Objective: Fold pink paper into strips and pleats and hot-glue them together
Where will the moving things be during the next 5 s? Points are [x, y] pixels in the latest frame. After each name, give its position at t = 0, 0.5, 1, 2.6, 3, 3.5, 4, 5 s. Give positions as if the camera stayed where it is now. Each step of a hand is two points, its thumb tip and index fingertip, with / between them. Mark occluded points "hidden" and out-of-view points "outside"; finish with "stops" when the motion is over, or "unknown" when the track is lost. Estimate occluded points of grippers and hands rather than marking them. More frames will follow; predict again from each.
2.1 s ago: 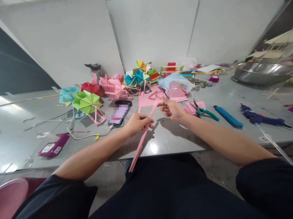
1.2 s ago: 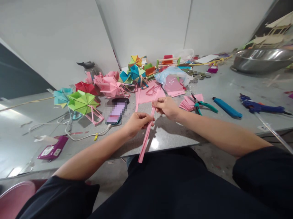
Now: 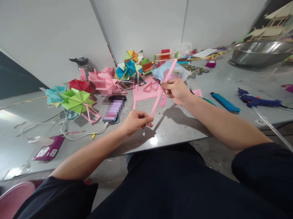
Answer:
long folded pink paper strip: [162, 91] [162, 90] [146, 113] [141, 124] [141, 125] [140, 124] [137, 126] [138, 122]
blue hot glue gun: [255, 100] [255, 100] [255, 100] [255, 100] [255, 100] [245, 77] [210, 89] [157, 107]
left hand: [155, 118]/[150, 124] [153, 124]/[149, 122] [152, 117]/[150, 115] [144, 117]/[145, 119] [145, 120]/[146, 119] [147, 118]/[146, 119] [143, 114]/[145, 118] [144, 116]/[146, 119]
right hand: [156, 83]/[164, 88] [157, 83]/[165, 88] [143, 102]/[149, 108] [221, 43]/[203, 62] unknown

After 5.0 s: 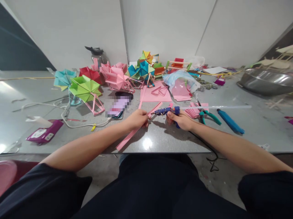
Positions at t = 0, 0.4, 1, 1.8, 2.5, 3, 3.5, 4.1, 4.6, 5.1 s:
long folded pink paper strip: [142, 123] [141, 124] [141, 123] [141, 124] [140, 124] [142, 122] [148, 124] [154, 129] [156, 134] [156, 134]
blue hot glue gun: [168, 112] [171, 110] [174, 106] [174, 107] [175, 106] [200, 99] [224, 108] [250, 118] stops
left hand: [149, 118]/[150, 121] [147, 119]/[150, 121] [148, 119]/[150, 121] [147, 118]/[150, 121] [148, 119]/[150, 121] [149, 120]/[150, 122] [150, 126]/[149, 130] [159, 131]/[159, 130] [159, 136]/[160, 135] [159, 136]/[160, 138]
right hand: [167, 112]/[170, 123] [168, 111]/[174, 121] [170, 105]/[177, 118] [170, 106]/[174, 119] [170, 104]/[177, 117] [196, 99]/[193, 107] unknown

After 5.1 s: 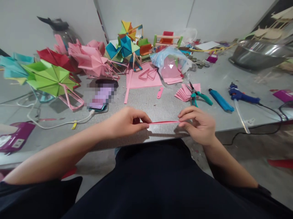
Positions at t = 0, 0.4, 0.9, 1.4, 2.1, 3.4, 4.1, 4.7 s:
long folded pink paper strip: [146, 124] [140, 132] [138, 134] [137, 135] [135, 138] [136, 125] [134, 125] [130, 118]
left hand: [148, 126]/[150, 127] [142, 132]/[144, 135] [142, 132]/[145, 136] [152, 136]/[155, 131] [154, 136]/[152, 139] [151, 103]/[145, 105] [145, 109]/[145, 110] [148, 102]/[143, 110]
right hand: [177, 123]/[178, 124] [167, 129]/[167, 132] [157, 137]/[157, 133] [157, 138]/[156, 131] [156, 140]/[156, 134] [145, 86]/[156, 98] [143, 99]/[153, 105] [143, 100]/[150, 105]

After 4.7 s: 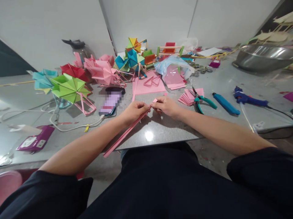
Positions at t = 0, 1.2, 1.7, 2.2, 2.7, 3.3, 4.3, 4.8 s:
long folded pink paper strip: [136, 122] [137, 129] [136, 128] [135, 129] [136, 131] [136, 135] [138, 132] [139, 126]
left hand: [153, 106]/[149, 113] [155, 107]/[148, 114] [153, 105]/[147, 114] [155, 107]/[148, 115] [155, 110]/[150, 115] stops
right hand: [148, 105]/[155, 109] [149, 101]/[156, 110] [148, 102]/[158, 109] [150, 101]/[158, 109] [146, 104]/[156, 110] [145, 103]/[154, 111] [145, 103]/[156, 109] [150, 93]/[161, 106]

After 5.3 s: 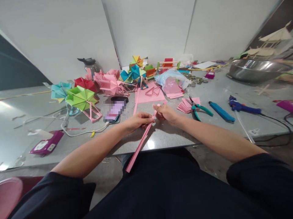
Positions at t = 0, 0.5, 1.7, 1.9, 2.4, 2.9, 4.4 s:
long folded pink paper strip: [145, 135] [147, 133] [150, 133] [148, 134] [146, 125] [150, 118] [157, 118]
left hand: [156, 121]/[153, 124] [157, 120]/[150, 124] [155, 122]/[152, 123] [155, 121]/[150, 123] [148, 112]/[144, 114] [148, 108]/[144, 110] [144, 106]/[144, 109]
right hand: [149, 105]/[161, 113] [149, 106]/[161, 115] [145, 113]/[157, 120] [146, 111]/[158, 118] [149, 105]/[157, 119] [149, 120]/[149, 114] unknown

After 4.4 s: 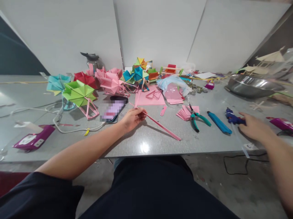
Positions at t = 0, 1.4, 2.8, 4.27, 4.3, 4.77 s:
long folded pink paper strip: [156, 122] [143, 127] [145, 130] [143, 128] stops
blue hot glue gun: [236, 119] [160, 116] [160, 118] [160, 122] stops

